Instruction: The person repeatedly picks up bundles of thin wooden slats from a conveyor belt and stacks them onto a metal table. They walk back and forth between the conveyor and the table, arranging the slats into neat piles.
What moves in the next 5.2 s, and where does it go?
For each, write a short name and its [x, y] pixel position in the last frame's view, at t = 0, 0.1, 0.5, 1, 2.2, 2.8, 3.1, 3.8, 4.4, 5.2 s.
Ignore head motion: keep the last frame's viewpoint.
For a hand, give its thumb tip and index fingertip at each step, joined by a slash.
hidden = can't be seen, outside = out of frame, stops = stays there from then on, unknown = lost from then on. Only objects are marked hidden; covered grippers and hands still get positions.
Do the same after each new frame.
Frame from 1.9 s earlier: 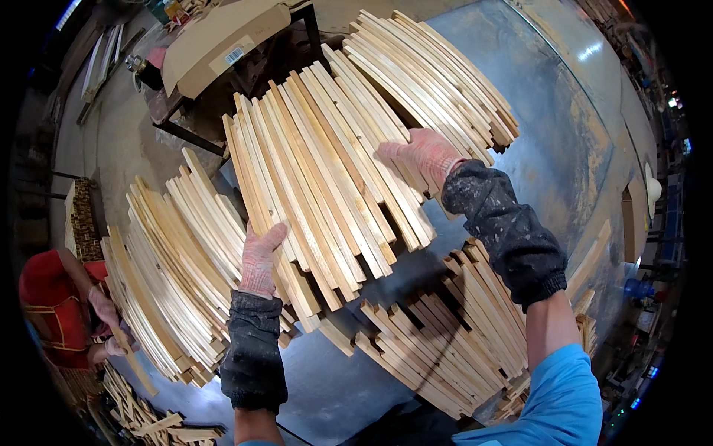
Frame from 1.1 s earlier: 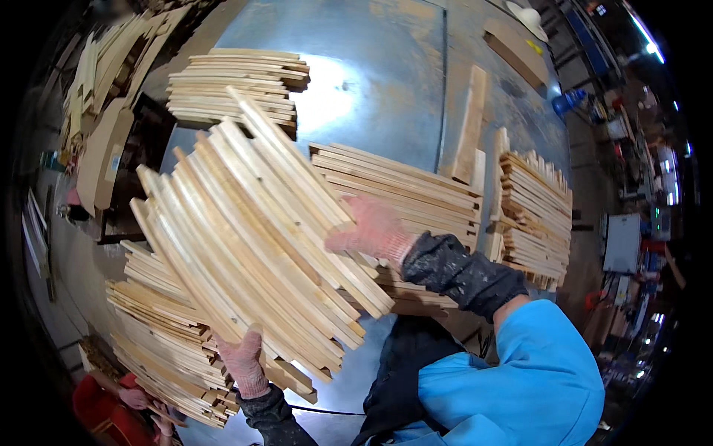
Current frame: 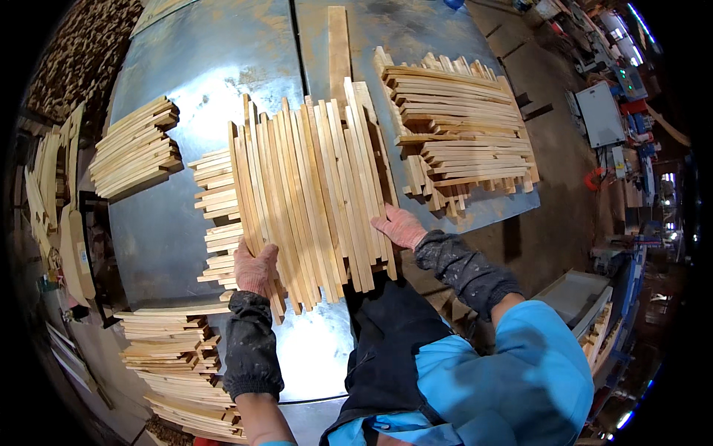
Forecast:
pair of tan wooden slats: hidden hidden hidden hidden [297, 231] [265, 205] [286, 163] [262, 287] [278, 290] [260, 306]
left hand: [275, 248]/[259, 236] [273, 248]/[255, 237] [342, 271]/[320, 243] [357, 274]/[335, 248] [340, 275]/[330, 271] [314, 260]/[298, 252] [322, 229]/[293, 203] [300, 317]/[283, 303] [315, 319]/[301, 305] [299, 327]/[285, 317]
right hand: [372, 219]/[379, 207] [372, 220]/[379, 209] [332, 142]/[334, 129] [303, 97]/[304, 93] [289, 116]/[290, 104] [273, 99]/[273, 71] [247, 39]/[250, 8] [366, 204]/[378, 190] [379, 193]/[376, 192] [352, 201]/[361, 190]

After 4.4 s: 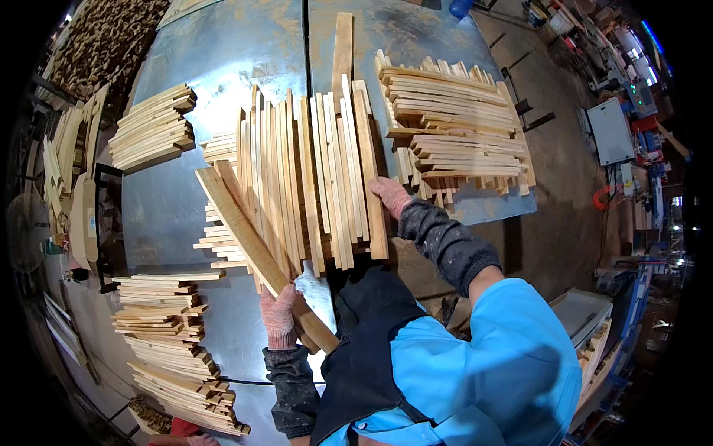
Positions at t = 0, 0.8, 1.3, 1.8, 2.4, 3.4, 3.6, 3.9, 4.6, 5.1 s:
first bundle of pale wooden slats: [312, 178] [299, 183] [275, 185] stops
pair of tan wooden slats: [262, 254] [245, 270] [260, 255] [268, 244] [239, 338] [565, 403] hidden hidden hidden hidden
left hand: [292, 286]/[282, 273] [277, 294]/[267, 284] [299, 288]/[272, 268] [313, 292]/[270, 272] [331, 347]/[292, 362] [564, 390]/[565, 394] [565, 391]/[565, 396] [553, 404]/[554, 409] [462, 444]/outside [436, 358]/[435, 356]
right hand: [370, 180]/[369, 182] [346, 188]/[356, 180] [296, 243]/[298, 218] [262, 239]/[264, 228] [284, 361]/[265, 349] [409, 336]/[388, 337] [457, 341]/[431, 341] [467, 340]/[444, 344] [351, 354]/[319, 345] [177, 326]/[154, 300]

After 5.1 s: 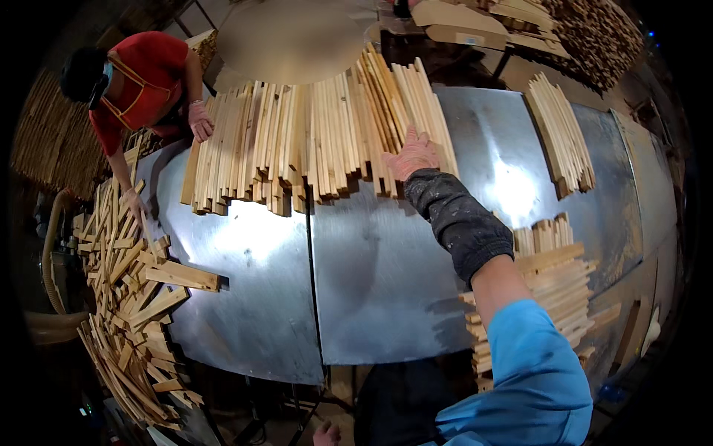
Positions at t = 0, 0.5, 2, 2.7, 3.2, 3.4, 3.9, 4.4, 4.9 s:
small bunch of darker wooden slats: [385, 103] [371, 96] outside hidden hidden hidden hidden hidden hidden
left hand: [336, 428]/[334, 424] [349, 430]/[343, 421] outside outside outside outside outside outside outside
right hand: [386, 158]/[415, 127] [381, 142]/[402, 113] outside outside outside outside outside outside outside

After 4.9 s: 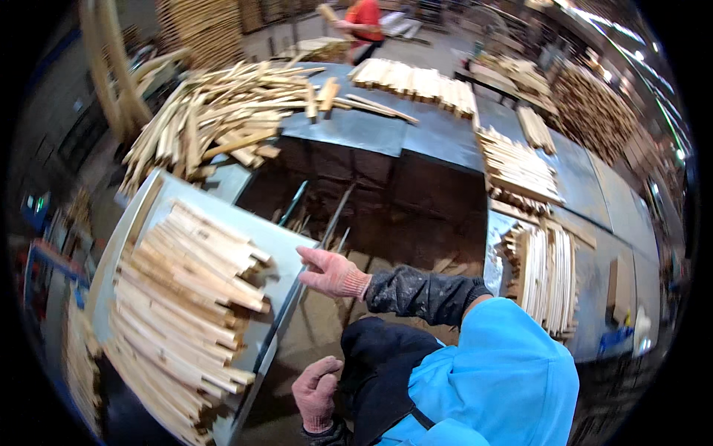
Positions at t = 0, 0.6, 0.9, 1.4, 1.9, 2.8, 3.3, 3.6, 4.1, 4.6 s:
second bundle of pale wooden slats: [437, 89] [437, 89] [437, 89] [437, 89] [437, 89] [444, 94] [446, 94] [450, 96] [453, 97] [457, 99]
single wide tan wooden slat: hidden [391, 106] [391, 106] [391, 106] [412, 113] [403, 112] stops
left hand: [332, 375]/[332, 363] [410, 240]/[410, 237] [431, 202]/[429, 203] [433, 147]/[431, 151] [428, 141]/[430, 127] [421, 106]/[414, 108] [421, 105]/[415, 106] [429, 96]/[418, 98] [431, 91]/[424, 91] [433, 93]/[427, 94]
right hand: [303, 277]/[301, 247] [432, 238]/[433, 235] [445, 215]/[447, 215] [454, 171]/[457, 177] [467, 127]/[472, 130] [474, 115]/[477, 113] [472, 112]/[476, 117] [480, 111]/[485, 116] [476, 101]/[479, 107] [477, 107]/[482, 112]

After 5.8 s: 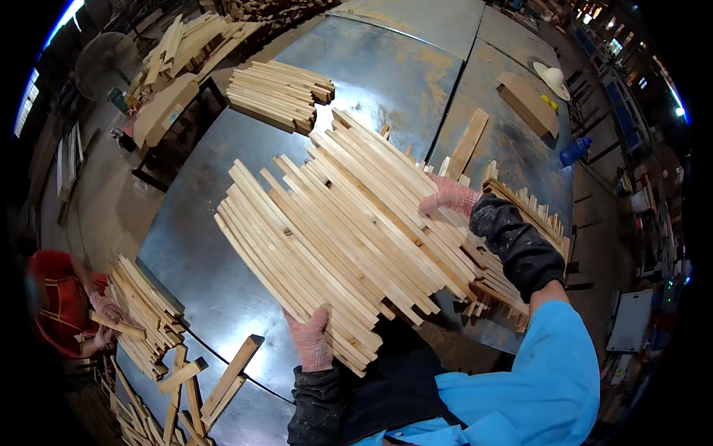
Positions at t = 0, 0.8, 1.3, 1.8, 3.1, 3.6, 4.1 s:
second bundle of pale wooden slats: [351, 234] [363, 220] [392, 219] [391, 225] [376, 239] stops
flat light-brown wooden slat: hidden hidden hidden [405, 216] [329, 382] outside outside
left hand: [324, 309]/[295, 292] [367, 299]/[353, 301] [344, 215]/[330, 203] [346, 189]/[327, 180] [319, 378]/[314, 374] outside outside
right hand: [420, 210]/[414, 179] [412, 175]/[425, 163] [462, 235]/[463, 224] [449, 259]/[456, 244] [394, 367]/[391, 357] [443, 441]/outside outside

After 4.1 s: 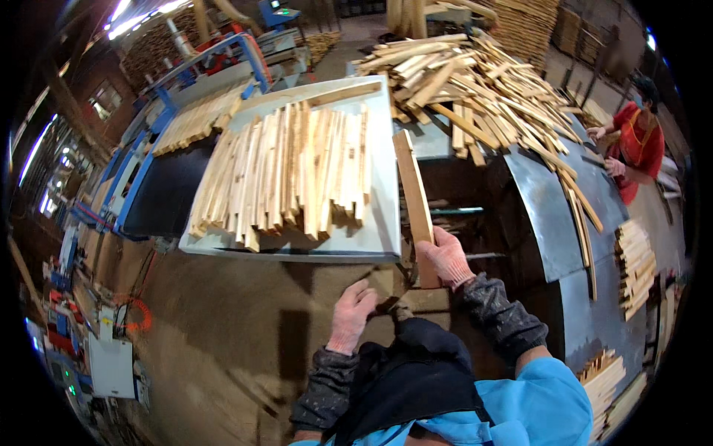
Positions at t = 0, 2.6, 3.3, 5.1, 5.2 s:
flat light-brown wooden slat: [416, 206] hidden [305, 138] hidden hidden
third bundle of pale wooden slats: [278, 173] hidden [286, 177] [301, 171] [300, 170]
left hand: [372, 294]/[366, 283] [242, 336]/[242, 336] [195, 262]/[193, 251] [259, 181]/[253, 182] [260, 182]/[253, 182]
right hand: [420, 244]/[420, 234] [321, 139]/[335, 134] [291, 157]/[316, 144] [341, 150]/[359, 162] [342, 150]/[359, 162]

